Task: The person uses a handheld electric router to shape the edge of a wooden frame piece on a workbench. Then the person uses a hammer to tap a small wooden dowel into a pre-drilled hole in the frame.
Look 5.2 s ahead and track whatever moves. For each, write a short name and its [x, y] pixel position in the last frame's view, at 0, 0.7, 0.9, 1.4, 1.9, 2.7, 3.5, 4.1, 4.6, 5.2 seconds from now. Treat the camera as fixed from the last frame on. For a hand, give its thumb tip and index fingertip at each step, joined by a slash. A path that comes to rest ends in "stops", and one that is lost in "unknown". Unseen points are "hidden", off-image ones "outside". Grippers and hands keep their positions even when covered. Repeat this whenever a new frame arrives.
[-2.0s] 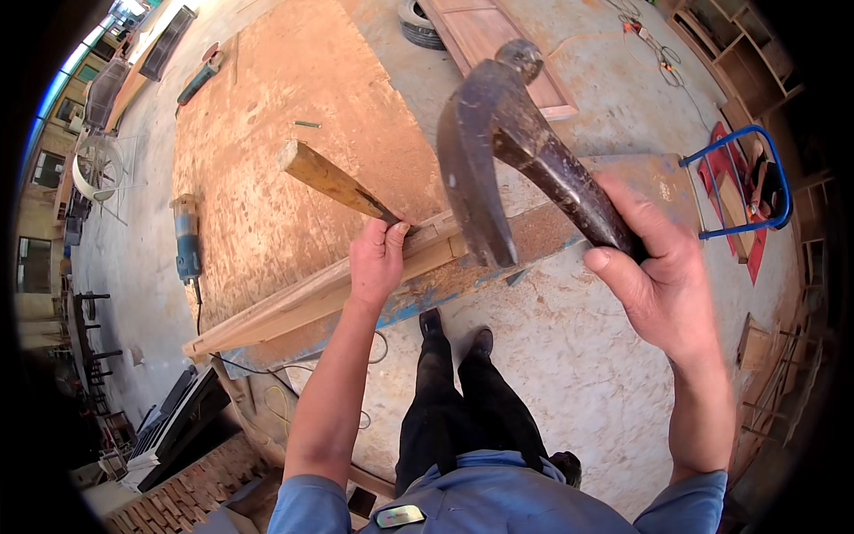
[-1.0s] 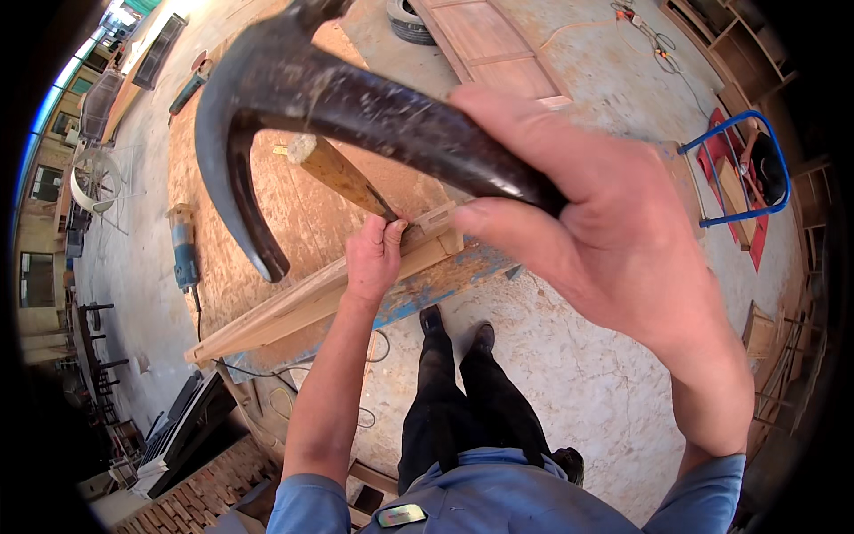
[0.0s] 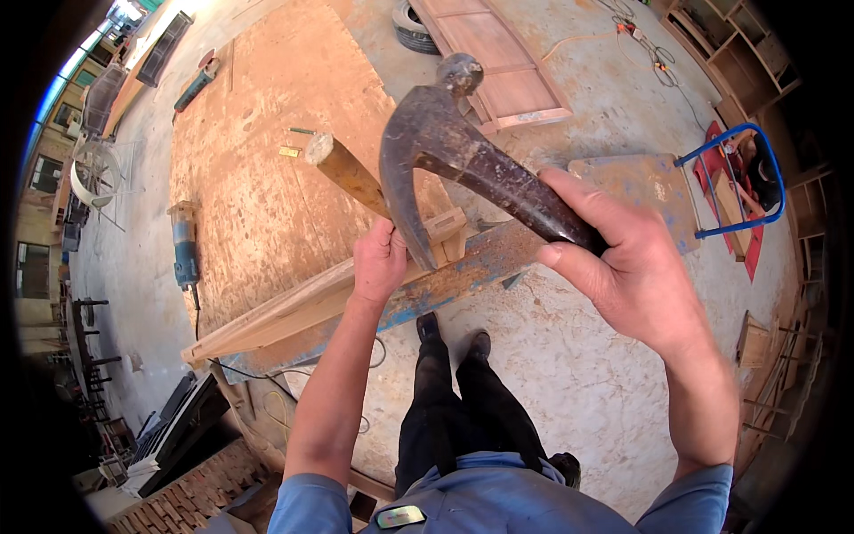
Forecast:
claw hammer with dark handle: [523, 194] [540, 217] [539, 215] [495, 136] [500, 176] [438, 170] [384, 161] stops
wood-handled chisel: [360, 184] [351, 185] [357, 183] [375, 184] [390, 202] [273, 260] [328, 267] [472, 307] [450, 317] [448, 316]
left hand: [408, 224]/[406, 220] [405, 219]/[403, 217] [407, 218]/[408, 216] [415, 223]/[411, 223] [415, 229]/[408, 234] [323, 248]/[325, 243] [300, 237]/[301, 224] [391, 270]/[361, 232] [412, 275]/[373, 245] [416, 277]/[373, 249]
right hand: [541, 258]/[546, 180] [554, 276]/[561, 205] [552, 273]/[562, 203] [520, 229]/[520, 124] [525, 226]/[531, 162] [418, 179]/[430, 169] [355, 220]/[358, 240] [485, 366]/[502, 329] [466, 367]/[469, 328] [463, 370]/[465, 331]

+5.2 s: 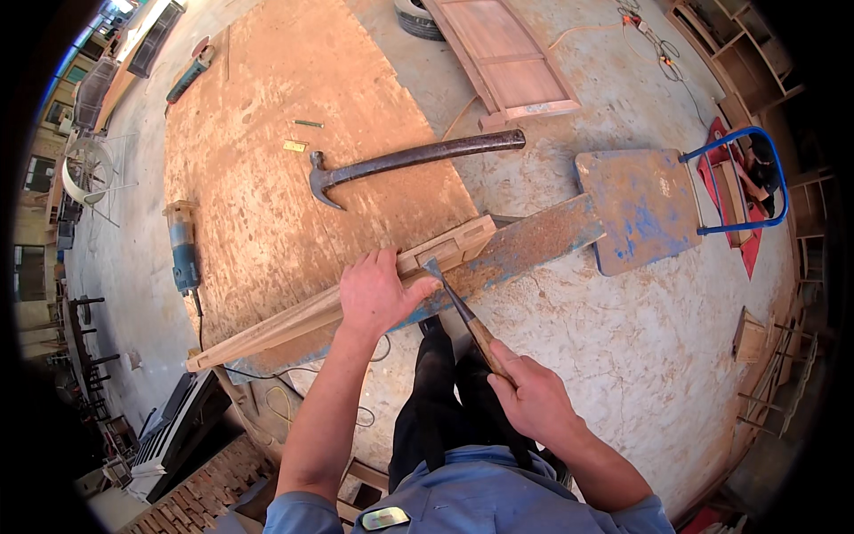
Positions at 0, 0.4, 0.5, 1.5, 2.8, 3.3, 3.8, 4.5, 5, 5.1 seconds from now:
wood-handled chisel: [475, 327] [476, 325] [475, 325] [445, 320] [461, 329] [461, 326] [452, 327] [451, 327] [476, 332] [478, 335]
left hand: [440, 285]/[392, 254] [442, 282]/[393, 254] [440, 281]/[392, 257] [422, 271]/[391, 252] [431, 277]/[395, 252] [433, 276]/[393, 254] [430, 279]/[393, 263] [431, 282]/[393, 261] [445, 286]/[405, 263] [447, 286]/[404, 268]
right hand: [491, 381]/[493, 342] [495, 378]/[496, 336] [492, 378]/[493, 336] [446, 377]/[456, 345] [470, 377]/[477, 344] [471, 375]/[479, 341] [455, 372]/[465, 339] [458, 372]/[458, 342] [485, 381]/[492, 345] [490, 381]/[496, 346]

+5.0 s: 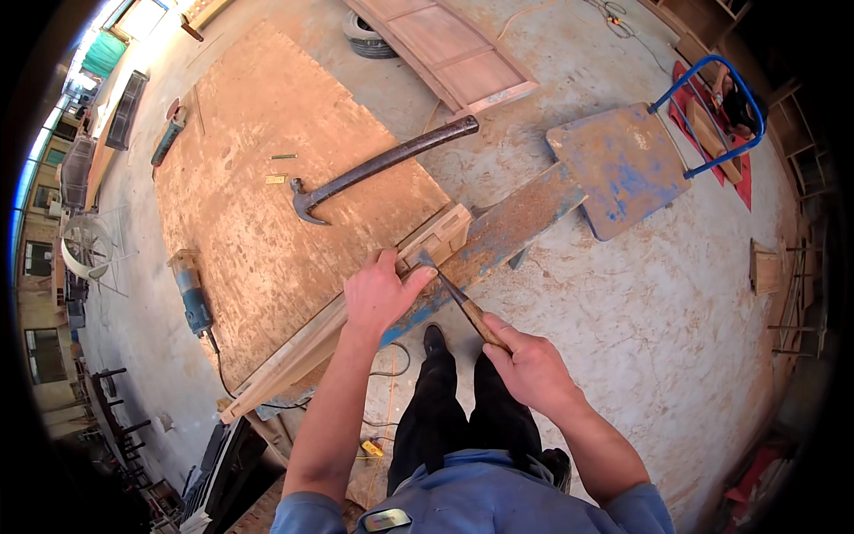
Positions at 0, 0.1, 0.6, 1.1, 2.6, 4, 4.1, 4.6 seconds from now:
wood-handled chisel: [467, 306] [470, 308] [468, 309] [464, 305] [477, 282] [465, 303] [469, 299] [476, 303]
right hand: [486, 352]/[486, 316] [490, 350]/[489, 315] [488, 353]/[489, 321] [481, 348]/[480, 322] [485, 337]/[487, 310] [482, 338]/[486, 309] [488, 333]/[488, 309] [498, 339]/[498, 310]

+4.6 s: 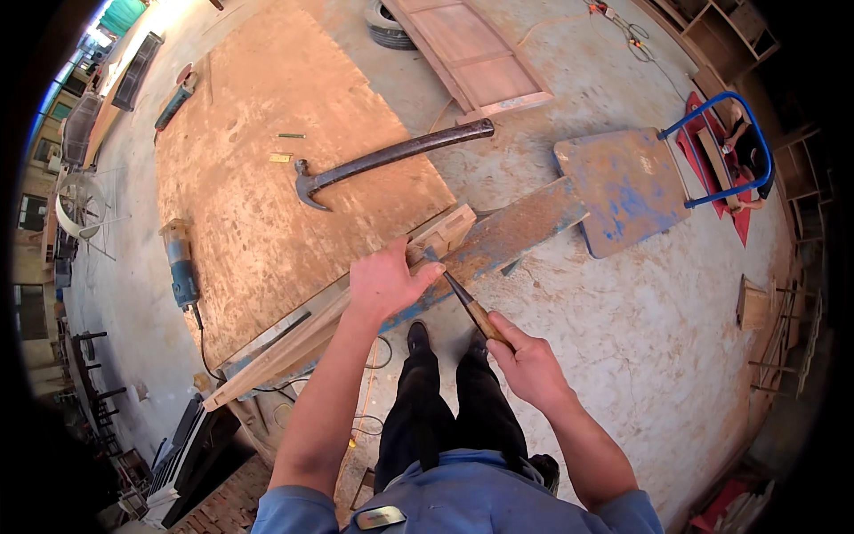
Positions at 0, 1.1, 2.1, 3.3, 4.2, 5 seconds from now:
wood-handled chisel: [472, 307] [483, 307] [466, 297] [484, 308] [488, 295] [474, 296]
left hand: [440, 269]/[402, 243] [445, 269]/[406, 245] [438, 259]/[402, 256] [446, 266]/[403, 263] [440, 264]/[397, 251] [437, 267]/[397, 250]

